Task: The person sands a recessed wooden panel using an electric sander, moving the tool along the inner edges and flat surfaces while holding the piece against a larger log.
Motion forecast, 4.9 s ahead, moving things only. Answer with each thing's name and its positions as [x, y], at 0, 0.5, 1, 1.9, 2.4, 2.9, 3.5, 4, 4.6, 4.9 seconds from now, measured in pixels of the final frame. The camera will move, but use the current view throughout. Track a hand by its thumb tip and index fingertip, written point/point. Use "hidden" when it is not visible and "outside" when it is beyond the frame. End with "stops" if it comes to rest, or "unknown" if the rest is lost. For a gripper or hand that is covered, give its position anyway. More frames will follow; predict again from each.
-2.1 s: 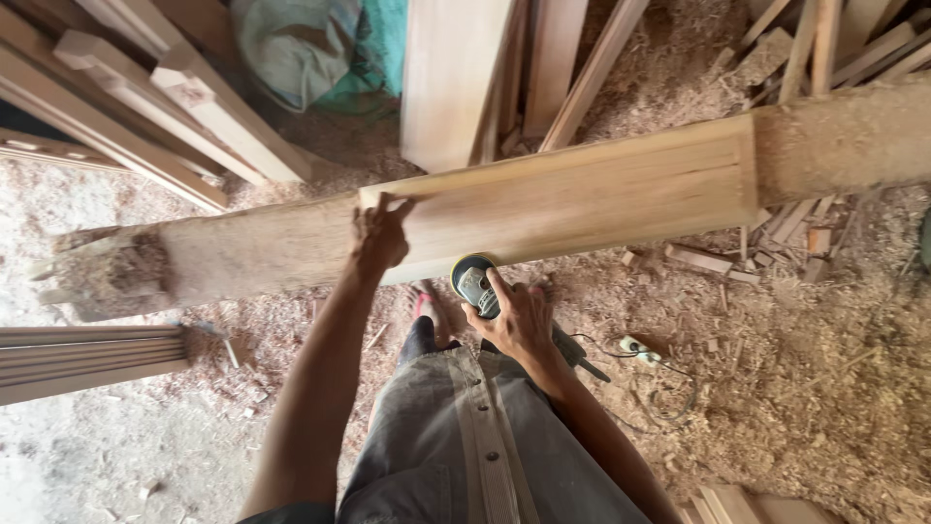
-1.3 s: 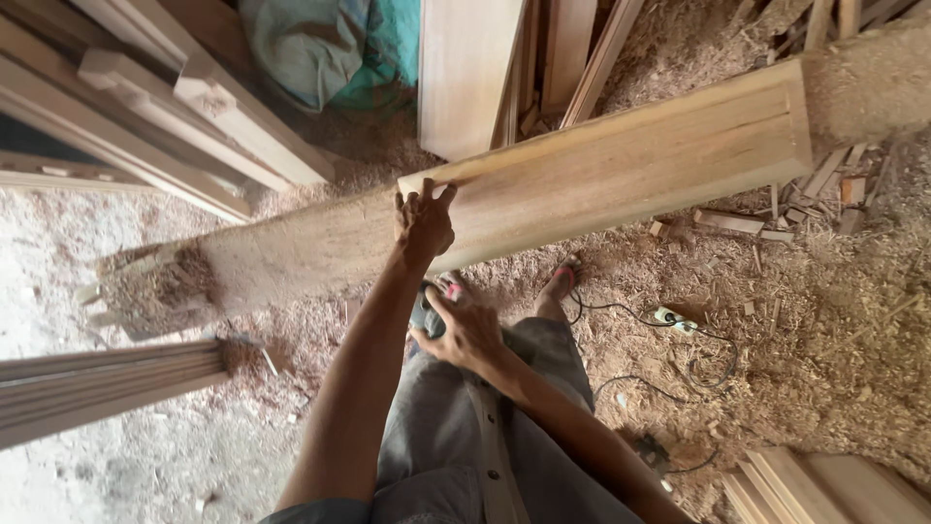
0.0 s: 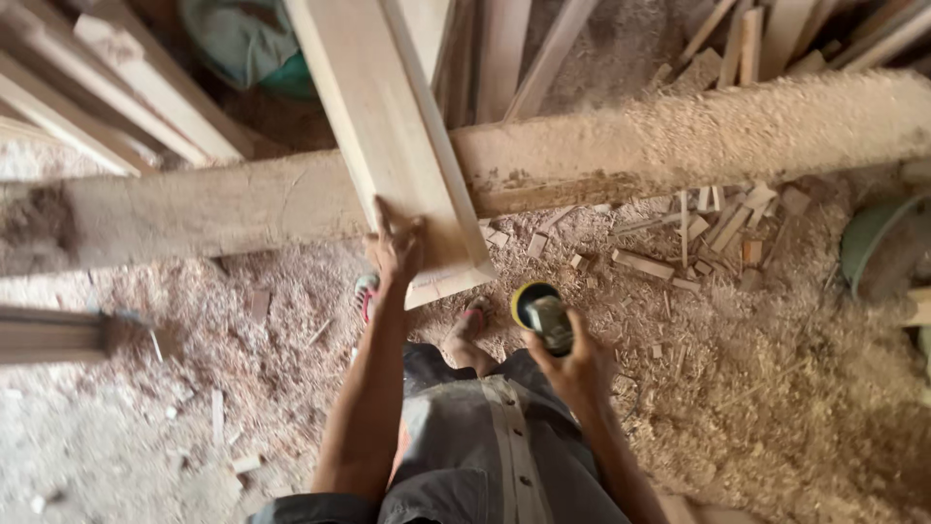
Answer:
light wooden panel with beveled edges: [383, 116] [390, 131] [387, 136] [387, 140] [389, 133] [392, 140] stops
electric sander with yellow disc: [547, 320] [438, 323] [468, 311] [412, 354] [421, 325] [442, 323] [507, 315] [508, 307] [495, 313] [510, 321]
left hand: [422, 221]/[420, 212] [423, 229]/[367, 199] [424, 229]/[366, 196] [424, 229]/[366, 200] [425, 229]/[367, 198] [427, 228]/[368, 196] [427, 231]/[369, 200] stops
right hand: [536, 335]/[562, 310] [426, 346]/[449, 300] [458, 332]/[483, 294] [405, 382]/[415, 326] [410, 350]/[426, 299] [434, 346]/[451, 299] [494, 333]/[520, 298] [496, 326]/[523, 292] [482, 335]/[509, 294] [497, 338]/[523, 306]

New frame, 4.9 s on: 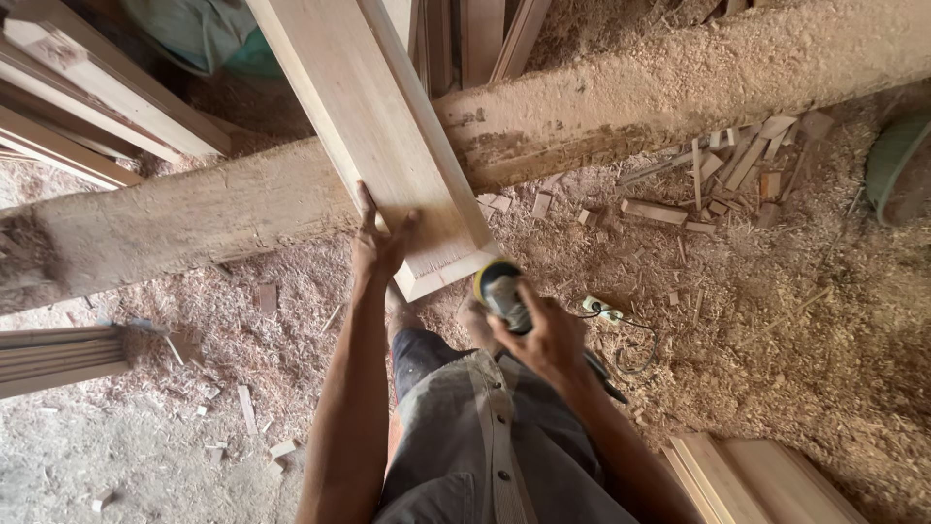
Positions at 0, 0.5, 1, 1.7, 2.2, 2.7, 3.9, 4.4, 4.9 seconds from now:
light wooden panel with beveled edges: [358, 116] [363, 118] [369, 119] [357, 112] [376, 172] [408, 144] [412, 144] [418, 155] [419, 150]
electric sander with yellow disc: [506, 298] [516, 282] [459, 304] [637, 296] [692, 320] [625, 265] [293, 309] [432, 239] [334, 294]
left hand: [413, 212]/[350, 184] [416, 211]/[354, 183] [421, 212]/[358, 186] [465, 211]/[446, 234] [373, 203]/[389, 210] [402, 215]/[408, 222] [274, 226]/[215, 204] [267, 235]/[208, 213] [269, 235]/[210, 212]
right hand: [494, 317]/[519, 281] [501, 300]/[529, 262] [447, 322]/[464, 276] [621, 308]/[653, 286] [675, 329]/[714, 318] [604, 278]/[645, 250] [287, 337]/[291, 280] [419, 255]/[445, 211] [332, 317]/[337, 263]

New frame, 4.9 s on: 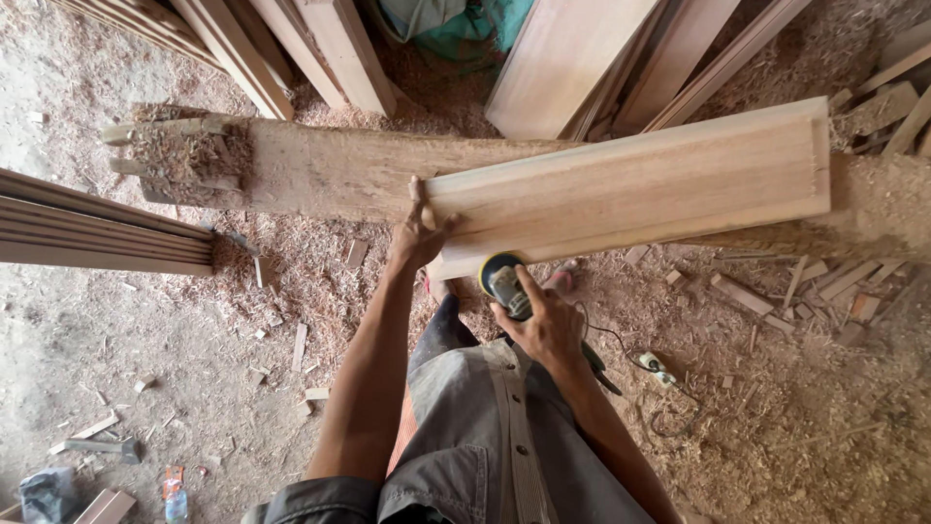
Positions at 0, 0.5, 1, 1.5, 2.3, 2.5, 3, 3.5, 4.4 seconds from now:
light wooden panel with beveled edges: [628, 189] [635, 177] [629, 188] [620, 191] [576, 202] [574, 201] [546, 199] [551, 197] [557, 196]
electric sander with yellow disc: [509, 290] [460, 291] [478, 285] [638, 270] [826, 260] [831, 275] [752, 278] [787, 269] [808, 291]
left hand: [458, 215]/[409, 175] [467, 204]/[420, 166] [467, 202]/[417, 159] [458, 208]/[410, 163] [455, 205]/[404, 161] [451, 203]/[400, 163] [426, 192]/[396, 157] [431, 190]/[397, 158] [442, 189]/[403, 156]
right hand: [499, 308]/[523, 264] [448, 317]/[470, 266] [463, 305]/[487, 258] [619, 285]/[655, 248] [811, 271]/[844, 249] [817, 285]/[842, 270] [733, 293]/[773, 261] [769, 279]/[807, 259] [792, 298]/[830, 283]

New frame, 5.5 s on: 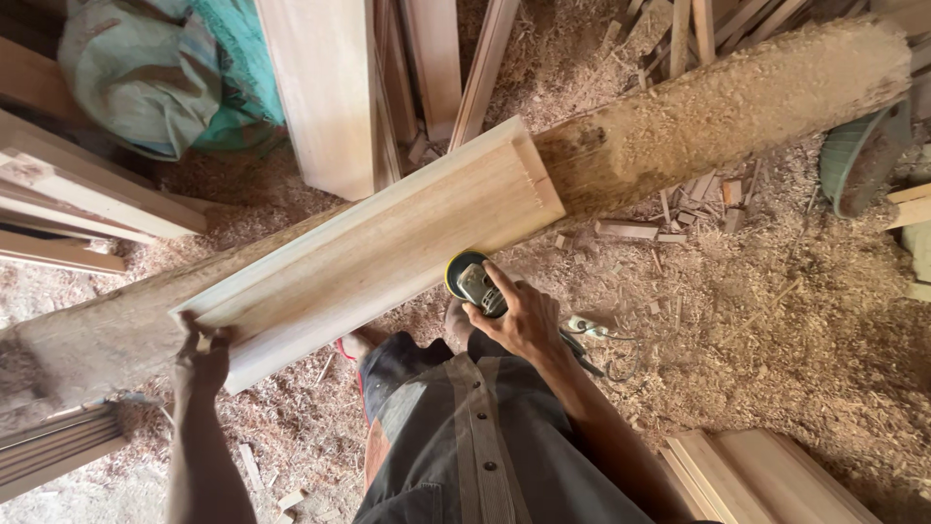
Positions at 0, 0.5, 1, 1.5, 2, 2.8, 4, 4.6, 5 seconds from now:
light wooden panel with beveled edges: [378, 253] [395, 242] [405, 229] [405, 221] [409, 219] [408, 223] [342, 215] [279, 203] [291, 204]
electric sander with yellow disc: [480, 287] [425, 312] [364, 341] [303, 371] [289, 377] [552, 231] [661, 251] [575, 246] [475, 319]
left hand: [225, 324]/[177, 307] [241, 320]/[198, 305] [251, 310]/[207, 299] [252, 308]/[211, 292] [254, 304]/[211, 287] [263, 302]/[218, 285] [379, 280]/[309, 232] [356, 265]/[348, 297] [371, 276]/[316, 289]
right hand: [469, 311]/[489, 261] [419, 339]/[432, 286] [358, 368]/[370, 312] [302, 400]/[308, 345] [286, 406]/[284, 356] [538, 248]/[561, 205] [651, 261]/[689, 240] [571, 266]/[591, 229] [476, 342]/[476, 294]

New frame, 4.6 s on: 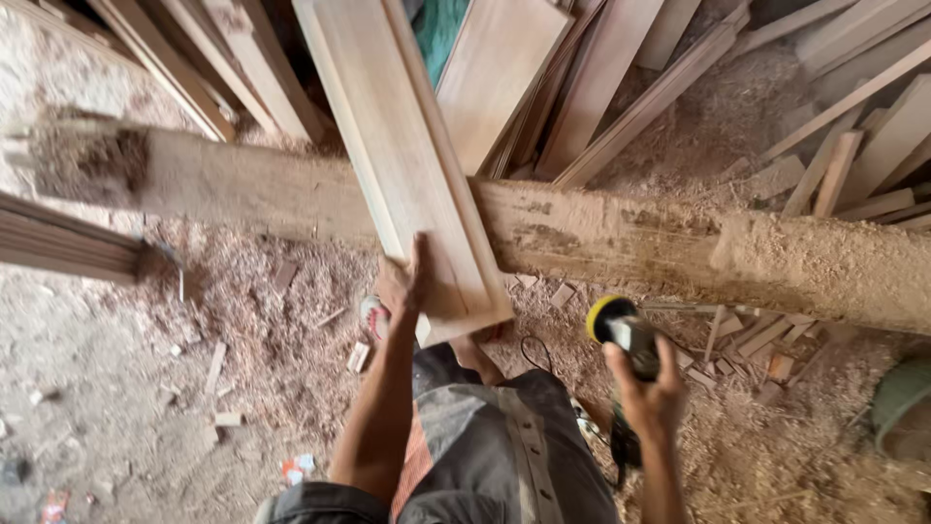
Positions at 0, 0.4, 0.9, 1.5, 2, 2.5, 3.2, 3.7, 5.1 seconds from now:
light wooden panel with beveled edges: [399, 153] [409, 160] [417, 160] stops
electric sander with yellow disc: [628, 338] [503, 346] [457, 347] [509, 334] [455, 348] [454, 356] [440, 357] [528, 331] [518, 335]
left hand: [425, 240]/[397, 263] [434, 256]/[378, 239] [443, 251]/[395, 220] [444, 252]/[397, 222] stops
right hand: [617, 352]/[650, 332] [491, 366]/[516, 326] [449, 375]/[463, 324] [497, 355]/[522, 314] [448, 372]/[462, 326] [448, 376]/[458, 329] [433, 383]/[444, 332] [515, 344]/[547, 313] [506, 356]/[533, 317]

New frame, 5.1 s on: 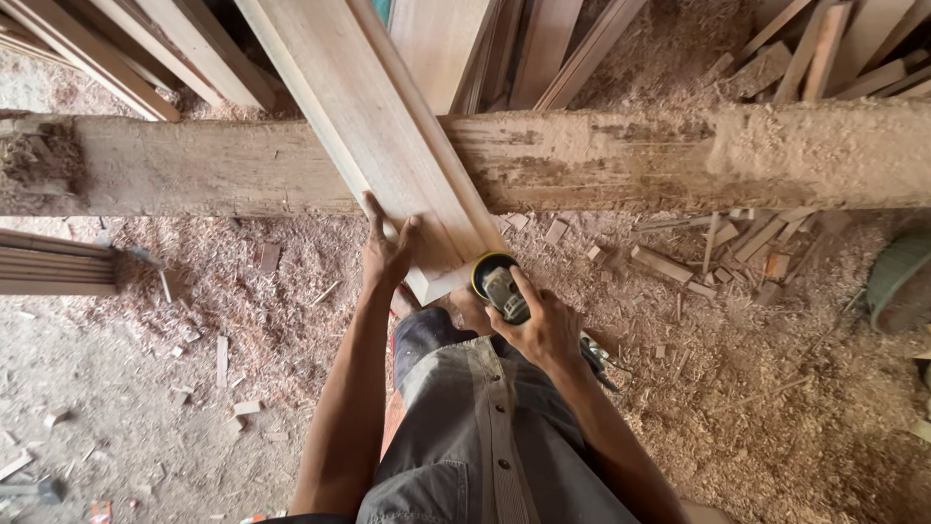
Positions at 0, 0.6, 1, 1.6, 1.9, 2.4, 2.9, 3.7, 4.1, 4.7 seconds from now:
light wooden panel with beveled edges: [365, 128] [372, 122] [399, 164] [415, 184] [406, 182] [407, 186] [409, 182] [434, 176] [439, 170] [441, 163]
electric sander with yellow disc: [503, 290] [465, 323] [656, 283] [616, 284] [598, 271] [577, 264] [535, 260] [443, 252] [393, 247] [330, 245]
left hand: [415, 218]/[361, 194] [423, 217]/[360, 215] [502, 241]/[489, 249] [506, 228]/[534, 249] [397, 216]/[395, 233] [346, 196]/[300, 164] [344, 197]/[297, 167] [297, 193]/[259, 149] [289, 195]/[262, 146] [239, 194]/[265, 149]
right hand: [494, 312]/[515, 268] [461, 342]/[466, 302] [642, 296]/[678, 277] [602, 297]/[633, 270] [579, 283]/[615, 253] [559, 278]/[594, 248] [518, 280]/[554, 242] [425, 272]/[463, 233] [376, 269]/[415, 228] [314, 264]/[348, 218]

